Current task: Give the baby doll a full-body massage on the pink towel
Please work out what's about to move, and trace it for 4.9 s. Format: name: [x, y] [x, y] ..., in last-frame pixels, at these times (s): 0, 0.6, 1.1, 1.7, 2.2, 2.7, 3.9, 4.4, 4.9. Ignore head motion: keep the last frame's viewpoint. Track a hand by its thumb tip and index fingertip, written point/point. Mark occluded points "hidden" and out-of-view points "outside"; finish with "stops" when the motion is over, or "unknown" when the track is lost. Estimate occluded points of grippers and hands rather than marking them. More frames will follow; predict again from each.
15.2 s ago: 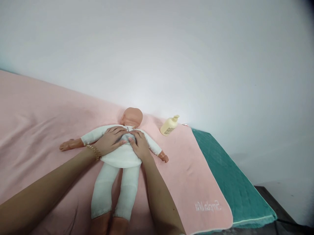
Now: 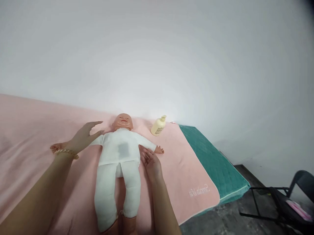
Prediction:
left hand: [104, 131]/[103, 123] [114, 114]/[117, 118] [125, 115]/[122, 116] [124, 115]/[122, 115] [120, 115]/[121, 114] [126, 117]/[121, 115] [125, 116]/[121, 115] [124, 115]/[122, 115] [120, 116]/[121, 114]
right hand: [150, 152]/[149, 150] [136, 116]/[131, 118] [129, 116]/[130, 118] [129, 118]/[130, 117] [131, 120]/[131, 117] [128, 118]/[130, 118] [128, 117]/[129, 118] [129, 117]/[130, 118] [131, 119]/[131, 118]

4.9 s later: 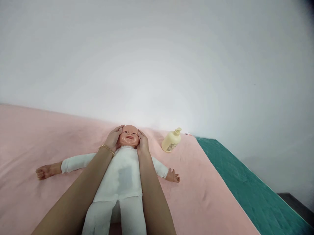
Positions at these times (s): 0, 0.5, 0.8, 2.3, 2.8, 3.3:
left hand: [124, 128]/[125, 126] [129, 131]/[124, 127] [128, 128]/[125, 127] [127, 127]/[125, 128] [125, 127]/[125, 127] [128, 128]/[125, 128]

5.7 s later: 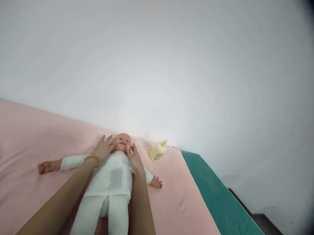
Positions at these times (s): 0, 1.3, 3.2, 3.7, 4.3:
left hand: [119, 141]/[116, 137] [119, 146]/[116, 136] [122, 148]/[116, 137] [119, 145]/[116, 137] [121, 148]/[117, 136]

